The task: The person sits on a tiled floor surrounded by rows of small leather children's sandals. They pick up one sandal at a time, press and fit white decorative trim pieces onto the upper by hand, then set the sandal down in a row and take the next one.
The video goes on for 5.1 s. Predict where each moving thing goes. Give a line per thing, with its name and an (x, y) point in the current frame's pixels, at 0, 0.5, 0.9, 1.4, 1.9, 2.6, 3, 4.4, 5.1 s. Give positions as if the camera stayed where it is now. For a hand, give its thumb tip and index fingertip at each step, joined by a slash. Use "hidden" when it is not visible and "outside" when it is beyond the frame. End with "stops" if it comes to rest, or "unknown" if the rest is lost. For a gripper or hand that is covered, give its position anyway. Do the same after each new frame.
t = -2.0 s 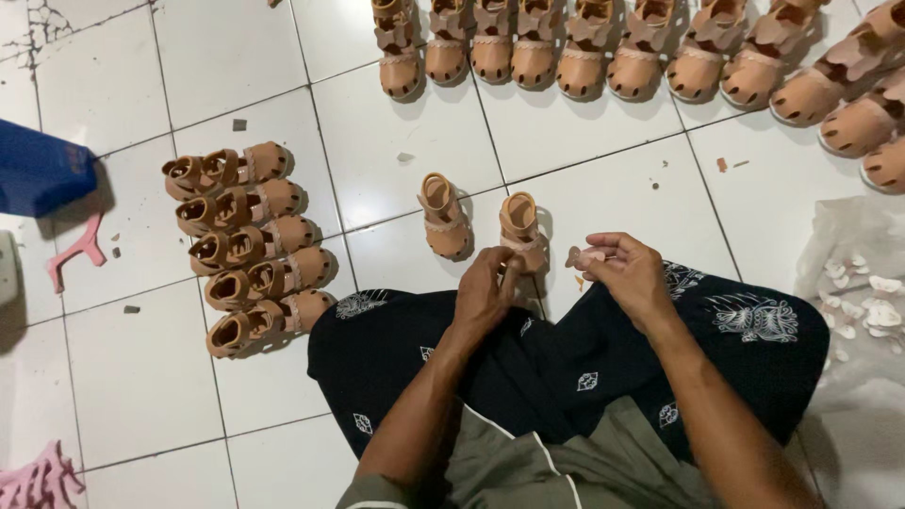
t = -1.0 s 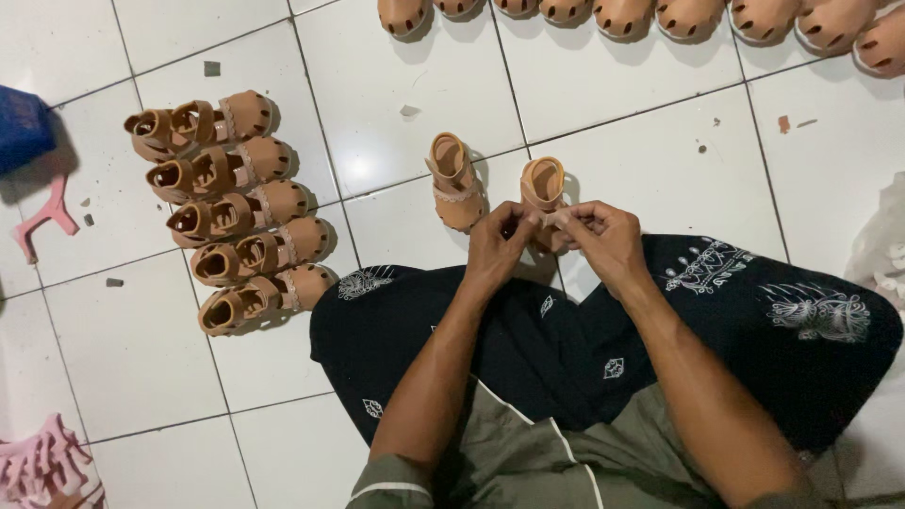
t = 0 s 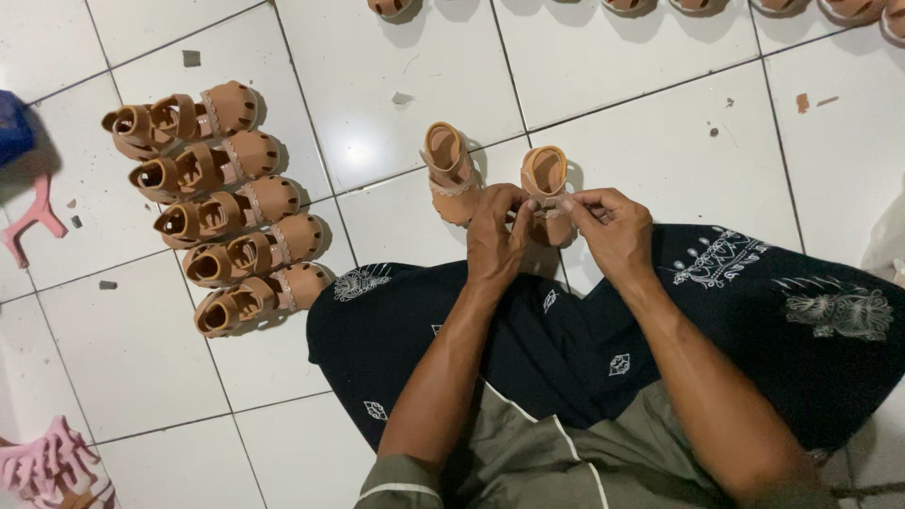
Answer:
tan leather child's sandal: (546, 191) (546, 191) (540, 195) (526, 397) hidden outside outside (537, 356) (531, 337)
small butterfly-shaped trim piece: (549, 204) (546, 207) (548, 211) (544, 241) (588, 392) (567, 390) (552, 357) (559, 290) (547, 291)
left hand: (533, 203)/(525, 201) (532, 205)/(524, 202) (512, 202)/(516, 204) (476, 227)/(544, 225) (485, 298)/(564, 285) (486, 299)/(551, 300) (481, 293)/(527, 289) (485, 277)/(527, 255) (472, 278)/(521, 252)
right hand: (566, 202)/(572, 200) (564, 204)/(569, 203) (548, 230)/(563, 218) (566, 298)/(561, 274) (612, 460)/(595, 389) (617, 426)/(589, 386) (591, 390)/(574, 361) (596, 321)/(582, 286) (580, 304)/(581, 291)

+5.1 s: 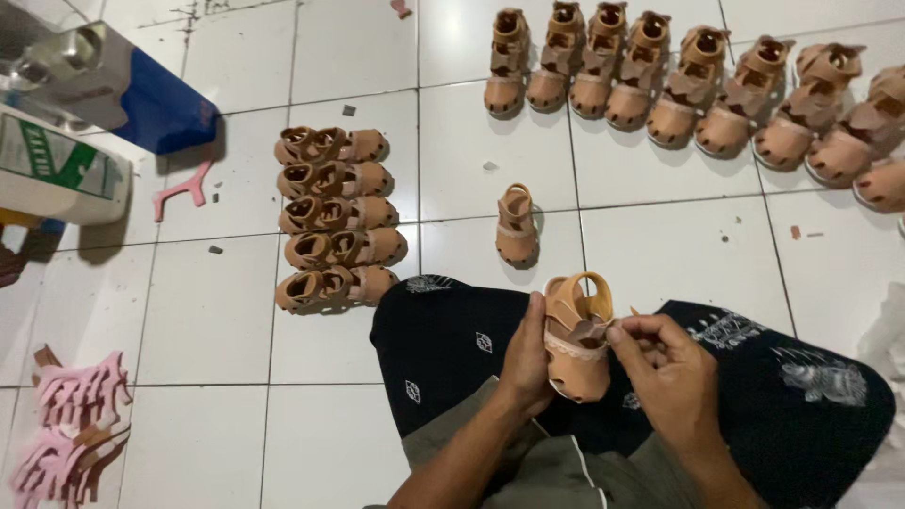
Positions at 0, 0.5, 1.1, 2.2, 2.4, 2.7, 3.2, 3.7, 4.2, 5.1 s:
tan leather child's sandal: (577, 339) (582, 344) (578, 336) (613, 179) stops
tan leather child's sandal: (516, 226) (516, 226) (516, 226) (529, 235) (529, 240) (587, 272) (605, 281) (579, 259) stops
small butterfly-shaped trim piece: (588, 331) (587, 330) (576, 320) (620, 166) stops
small butterfly-shaped trim piece: hidden hidden hidden hidden hidden hidden (896, 469) (786, 393) (677, 319) (590, 280)
left hand: (534, 299)/(574, 293) (540, 299)/(583, 293) (544, 296)/(595, 302) (537, 280)/(518, 230) (536, 282)/(526, 250) (590, 319)/(578, 276) (603, 324)/(601, 283) (583, 294)/(576, 256) (585, 309)/(584, 275) (575, 285)/(573, 281)
right hand: (617, 335)/(619, 328) (623, 341)/(632, 314) (623, 345)/(623, 302) (769, 410)/(746, 400) outside (875, 460)/(899, 464) (886, 449)/outside outside (689, 298)/(686, 280) (602, 287)/(594, 287)

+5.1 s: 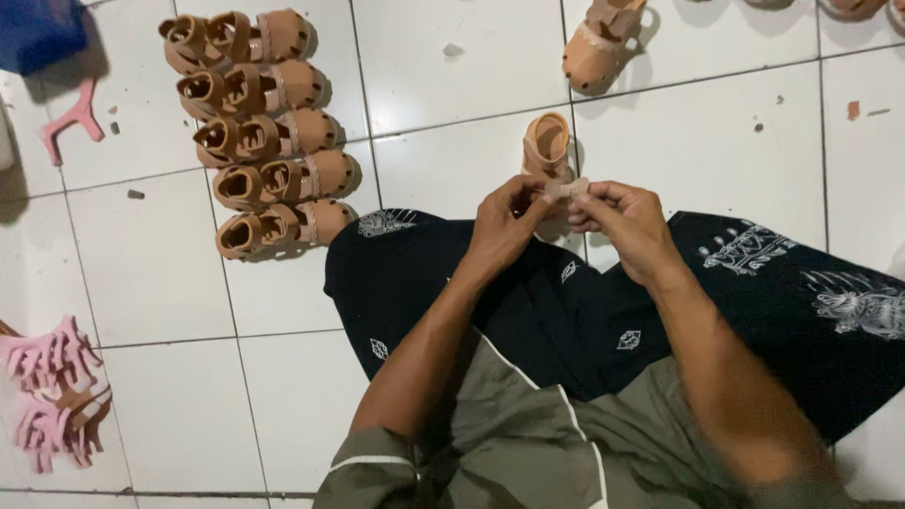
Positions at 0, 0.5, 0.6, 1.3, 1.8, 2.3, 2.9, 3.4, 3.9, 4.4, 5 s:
tan leather child's sandal: (549, 158) (549, 158) (549, 158) (549, 158) (549, 158) (547, 171) (545, 194) (583, 287) (587, 295) (594, 303) (601, 285)
small butterfly-shaped trim piece: (567, 189) (557, 192) (559, 187) (553, 181) (552, 181) (552, 189) (560, 165) (625, 281) (583, 294) (605, 301) (605, 274)
left hand: (548, 197)/(546, 191) (545, 193)/(545, 193) (542, 192)/(539, 188) (536, 179)/(527, 175) (536, 179)/(528, 173) (521, 177)/(516, 176) (490, 159)/(576, 153) (514, 194)/(605, 192) (526, 208)/(609, 206) (540, 221)/(627, 221) (537, 220)/(606, 222)
right hand: (582, 196)/(573, 197) (570, 190)/(570, 186) (568, 190)/(572, 184) (566, 179)/(572, 175) (566, 179)/(572, 175) (556, 205)/(574, 196) (584, 240)/(589, 212) (628, 337)/(609, 260) (626, 344)/(613, 295) (651, 357)/(630, 310) (641, 324)/(623, 284)

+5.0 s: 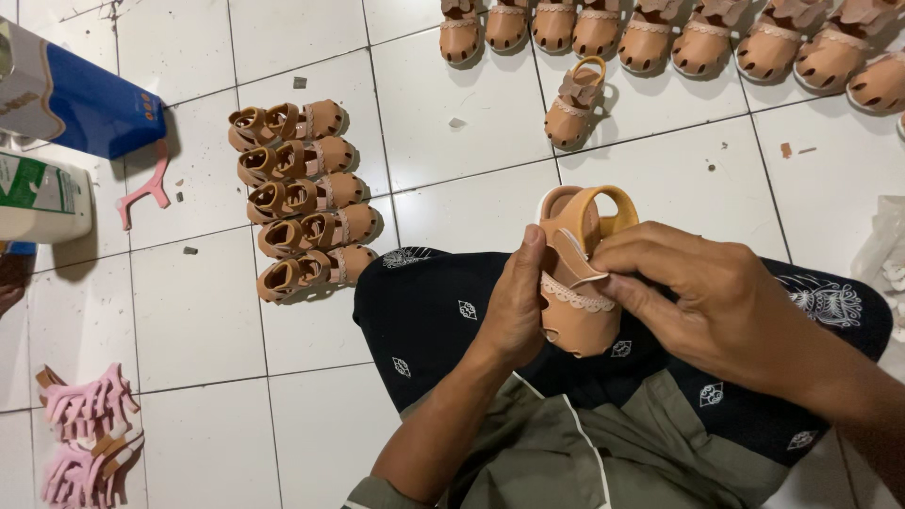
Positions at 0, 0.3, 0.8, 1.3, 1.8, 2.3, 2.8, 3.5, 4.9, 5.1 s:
tan leather child's sandal: (574, 106) (574, 106) (574, 106) (574, 106) (574, 106) (574, 106) (574, 106) (575, 121) (572, 220) (561, 212)
tan leather child's sandal: (581, 274) (583, 272) (558, 256) (571, 273) (572, 259) (569, 253) (514, 187) (521, 192) (529, 204) (521, 187)
small butterfly-shaped trim piece: (583, 264) (581, 262) (583, 277) (566, 252) (566, 233) (565, 229) (516, 176) (519, 197) (538, 203) (529, 184)
left hand: (529, 230)/(585, 234) (530, 233)/(582, 239) (513, 273)/(537, 223) (519, 240)/(563, 231) (520, 235)/(571, 230) (519, 229)/(572, 221) (478, 172)/(482, 173) (512, 217)/(496, 183) (465, 210)/(460, 184) (476, 198)/(466, 173)
right hand: (610, 292)/(593, 263) (607, 281)/(590, 257) (583, 291)/(631, 206) (601, 282)/(593, 242) (600, 249)/(596, 220) (600, 275)/(589, 245) (636, 265)/(634, 247) (554, 161)/(582, 138) (568, 239)/(561, 205) (541, 215)/(558, 187)

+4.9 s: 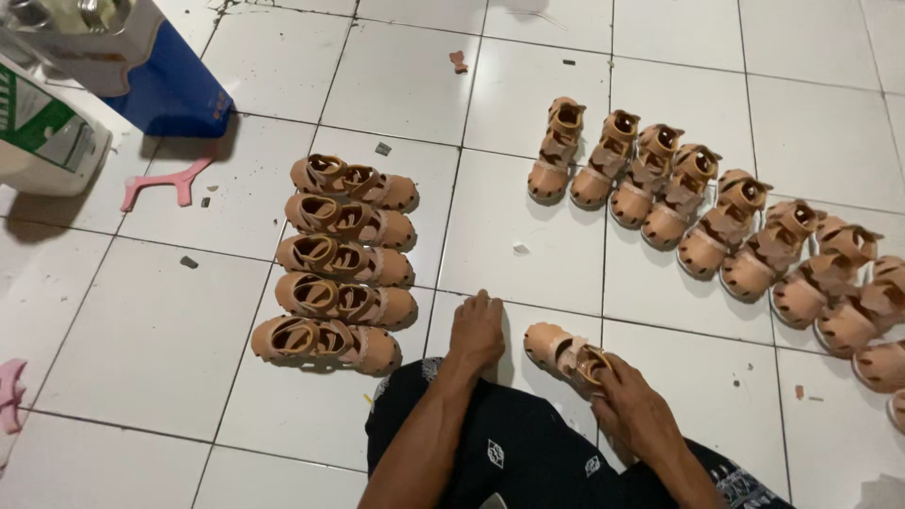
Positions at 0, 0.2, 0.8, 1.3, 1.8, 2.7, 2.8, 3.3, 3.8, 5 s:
tan leather child's sandal: (605, 389) (601, 381) (521, 162) (510, 158) stops
tan leather child's sandal: (560, 352) (561, 335) (516, 114) (526, 112) stops
tan leather child's sandal: (351, 348) (351, 348) (351, 348) (351, 348) (351, 348) (408, 323) (458, 317) (603, 385) (615, 374) (581, 355)
tan leather child's sandal: (288, 341) (288, 341) (288, 341) (288, 341) (288, 341) (318, 297) (378, 283) (565, 369) (568, 351) (534, 335)
small butterfly-shaped trim piece: (571, 356) (573, 338) hidden hidden hidden hidden hidden hidden hidden hidden
left hand: (492, 331)/(496, 304) (506, 323)/(503, 295) (524, 314)/(510, 287) (515, 305)/(506, 279) (458, 289)/(442, 271) (376, 333)/(384, 327) (433, 319)/(433, 312) (532, 401)/(557, 336) (556, 391)/(553, 341) (525, 378)/(524, 322)
right hand: (594, 405)/(595, 368) (582, 377)/(600, 352) (504, 143)/(531, 133) (594, 313)/(606, 290) (626, 370)/(639, 358) (625, 391)/(627, 377) (626, 395)/(628, 377) (610, 426)/(633, 362) (604, 412)/(650, 365) outside

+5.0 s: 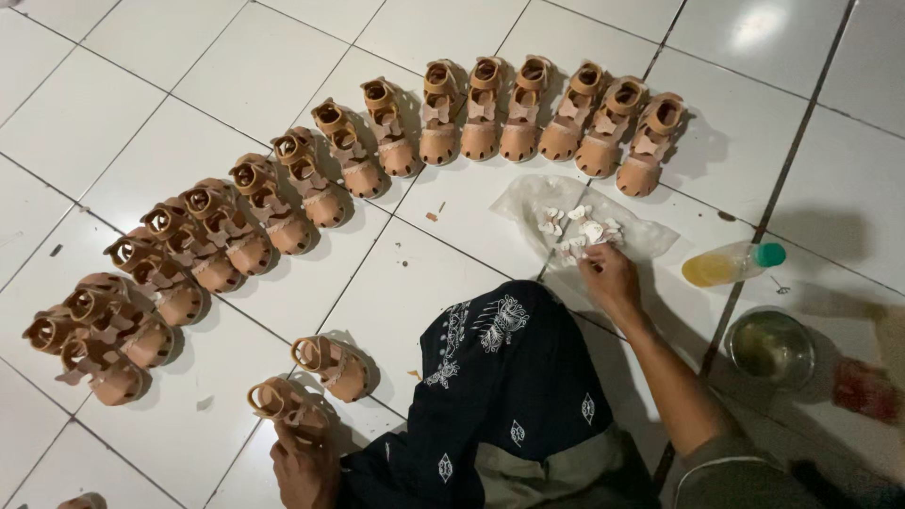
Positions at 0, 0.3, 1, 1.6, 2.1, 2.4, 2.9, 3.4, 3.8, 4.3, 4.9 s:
tan leather child's sandal: (334, 366) (334, 366) (337, 354) (330, 377) (314, 393) (314, 393) (314, 393) (314, 393) (314, 393) (314, 393) (337, 389)
small butterfly-shaped trim piece: (580, 252) hidden hidden (390, 325) (357, 386) (361, 390) (355, 383) (352, 385) (352, 385) (345, 388) (343, 370)
left hand: (331, 430)/(275, 413) (327, 428)/(277, 415) (366, 389)/(328, 360) (348, 365)/(301, 367) (352, 406)/(337, 392) (349, 402)/(352, 401) (336, 399)/(338, 398) (334, 399)/(329, 403) (335, 399)/(328, 402) (333, 398)/(328, 400) (323, 405)/(334, 400)
right hand: (577, 254)/(586, 245) (561, 249)/(572, 247) (546, 239)/(545, 225) (397, 325)/(390, 315) (364, 382)/(353, 363) (368, 385)/(370, 377) (366, 375)/(370, 370) stops

